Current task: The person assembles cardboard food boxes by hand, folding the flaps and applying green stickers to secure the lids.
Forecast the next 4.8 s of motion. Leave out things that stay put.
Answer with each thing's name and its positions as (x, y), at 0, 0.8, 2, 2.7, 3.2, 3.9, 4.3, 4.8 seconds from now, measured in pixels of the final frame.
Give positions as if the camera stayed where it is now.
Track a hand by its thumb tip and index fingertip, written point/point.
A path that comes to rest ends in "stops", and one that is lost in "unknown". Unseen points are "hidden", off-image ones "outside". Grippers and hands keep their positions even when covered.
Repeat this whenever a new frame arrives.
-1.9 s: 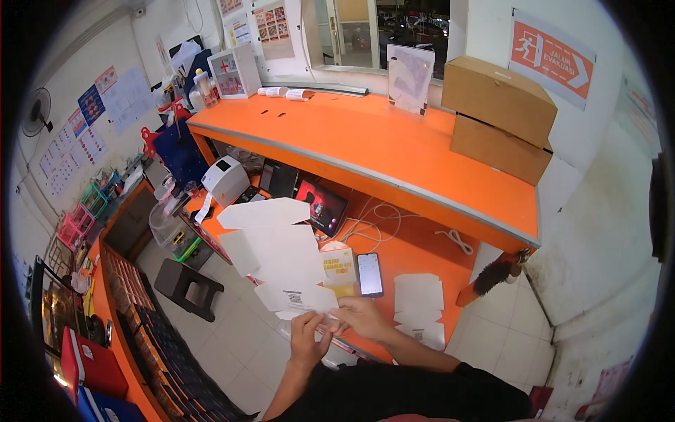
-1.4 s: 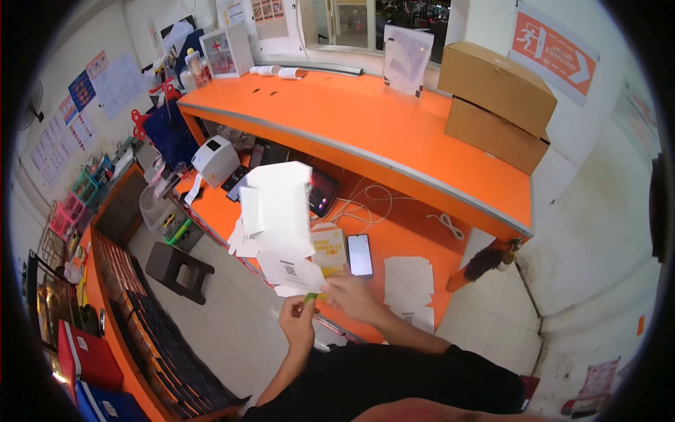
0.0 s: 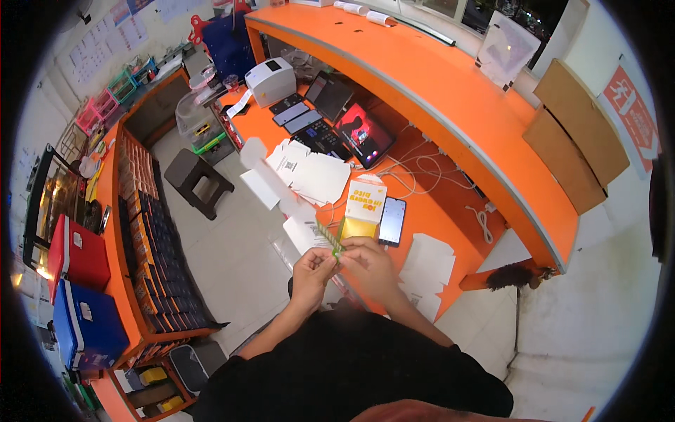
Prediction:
printed cardboard food box: (290, 213) (285, 229) (350, 216) (313, 239) (317, 248) (313, 250) (318, 248) (331, 263)
left hand: (332, 253)/(332, 252) (322, 262)/(323, 259) (336, 274)/(343, 263) (334, 262)/(333, 261) (336, 258)/(337, 258) (335, 265)/(331, 259) stops
right hand: (345, 257)/(344, 252) (335, 266)/(335, 262) (378, 238)/(375, 234) (354, 252)/(353, 250) (350, 257)/(347, 254) (344, 264)/(341, 258) (350, 264)/(351, 260) (342, 271)/(340, 252)

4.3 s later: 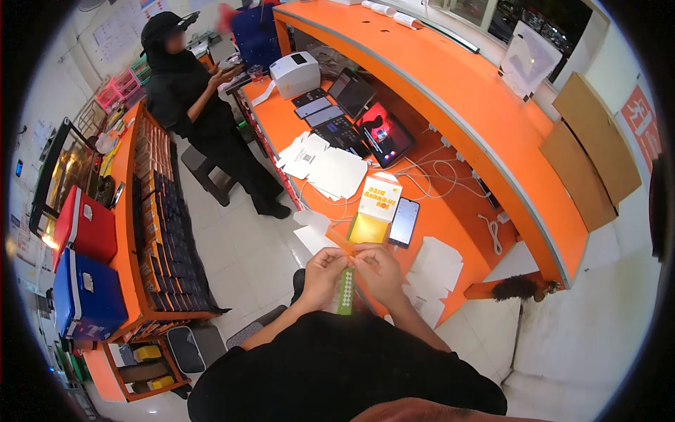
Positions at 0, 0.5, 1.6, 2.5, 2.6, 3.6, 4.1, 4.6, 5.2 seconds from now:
printed cardboard food box: (327, 241) (338, 258) (347, 265) (347, 255) (346, 257) (340, 262) (317, 234) (295, 202) (280, 181)
left hand: (344, 257)/(344, 252) (346, 260)/(344, 252) (341, 234)/(344, 226) (352, 242)/(347, 241) (347, 243)/(342, 242) (337, 247)/(337, 242) (325, 234)/(322, 227) (295, 199)/(295, 194) (283, 172)/(284, 169)
right hand: (357, 259)/(358, 255) (348, 266)/(348, 248) (359, 253)/(354, 234) (362, 238)/(363, 233) (359, 237)/(360, 233) (350, 253)/(350, 246) (336, 237)/(335, 228) (305, 202)/(302, 195) (288, 178)/(290, 172)

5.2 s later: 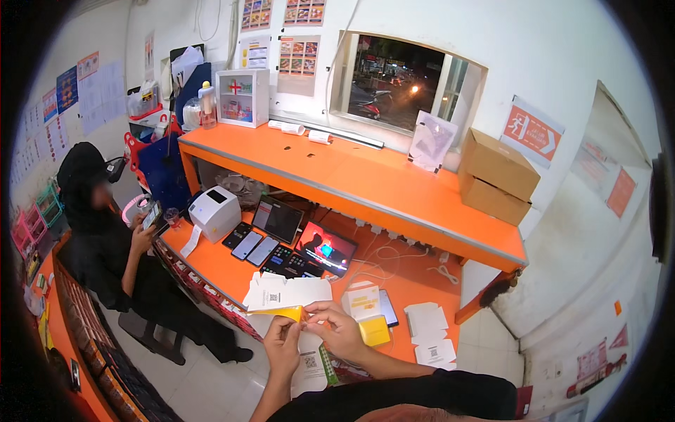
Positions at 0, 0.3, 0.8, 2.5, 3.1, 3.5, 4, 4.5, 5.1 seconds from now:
printed cardboard food box: (301, 331) (289, 327) (283, 329) (314, 341) (343, 335) (346, 341) (352, 344) (344, 362) (338, 366)
left hand: (297, 322)/(296, 319) (289, 320)/(288, 318) (285, 333)/(283, 324) (345, 344)/(344, 343) (364, 349)/(364, 350) (372, 353)/(369, 349) (377, 352)/(376, 349) (373, 360)/(369, 356) (371, 361)/(363, 352)
right hand: (309, 326)/(308, 320) (297, 325)/(298, 318) (293, 334)/(300, 311) (365, 337)/(360, 332) (380, 341)/(376, 342) (384, 353)/(381, 350) (392, 352)/(391, 351) (379, 364)/(374, 352) (376, 361)/(368, 349)

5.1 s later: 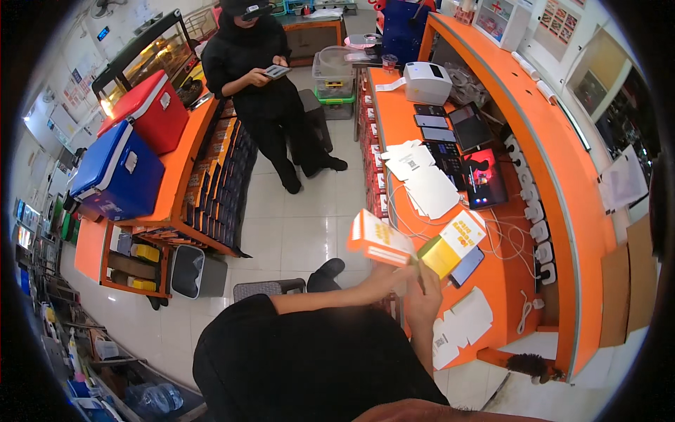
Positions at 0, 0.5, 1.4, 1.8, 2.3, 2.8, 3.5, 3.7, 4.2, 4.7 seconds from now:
printed cardboard food box: (388, 243) (379, 269) (390, 259) (382, 270) (396, 258) (395, 256) (396, 275) (401, 266) (401, 277) (398, 263)
left hand: (409, 271)/(414, 262) (406, 282)/(408, 271) (415, 270)/(417, 260) (408, 274)/(410, 264) (411, 285)/(412, 275) (404, 288)/(406, 277) (413, 250)/(411, 248) (420, 262)/(419, 262) (414, 265)/(413, 266) (407, 261)/(411, 256)
right hand: (412, 274)/(420, 259) (418, 273)/(421, 269) (431, 275)/(430, 273) (423, 280)/(423, 276) (426, 277)/(432, 275) (405, 279)/(417, 265) (423, 270)/(426, 264) (425, 269)/(428, 265) (427, 272)/(425, 269) (419, 268)/(420, 264)

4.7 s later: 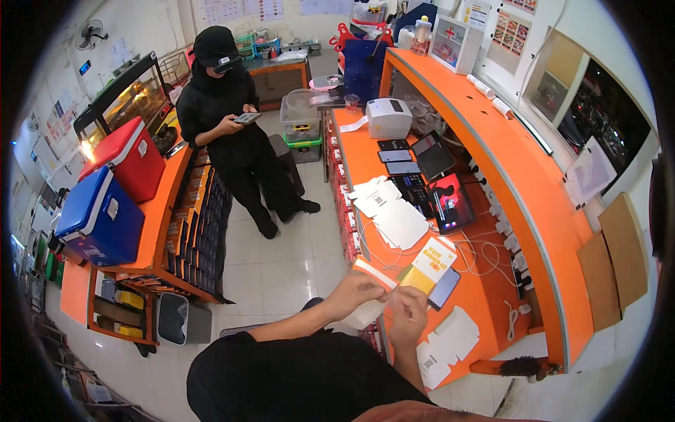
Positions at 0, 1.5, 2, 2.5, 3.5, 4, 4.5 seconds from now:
printed cardboard food box: (372, 295) (395, 298) (380, 322) (375, 322) (385, 311) (380, 298) (374, 319)
left hand: (381, 292)/(384, 287) (371, 254)/(374, 244) (385, 283)/(388, 288) (385, 277)/(387, 282) (390, 313)/(400, 294) (372, 294)/(373, 299) (374, 303)/(373, 290)
right hand: (393, 297)/(394, 294) (435, 290)/(447, 282) (401, 294)/(397, 290) (401, 293)/(396, 290) (401, 299)/(391, 305) (387, 314)/(385, 300) (410, 311)/(404, 300)

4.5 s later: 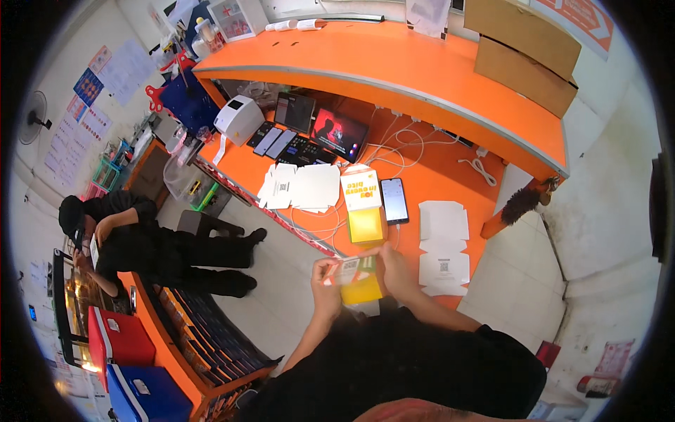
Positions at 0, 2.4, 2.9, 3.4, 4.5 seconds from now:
printed cardboard food box: (358, 281) (362, 208) (360, 206) (362, 212) (366, 205)
left hand: (345, 270)/(334, 261) (354, 213)/(345, 204) (371, 212)/(367, 196) (380, 211)/(370, 196) (368, 234)/(364, 215)

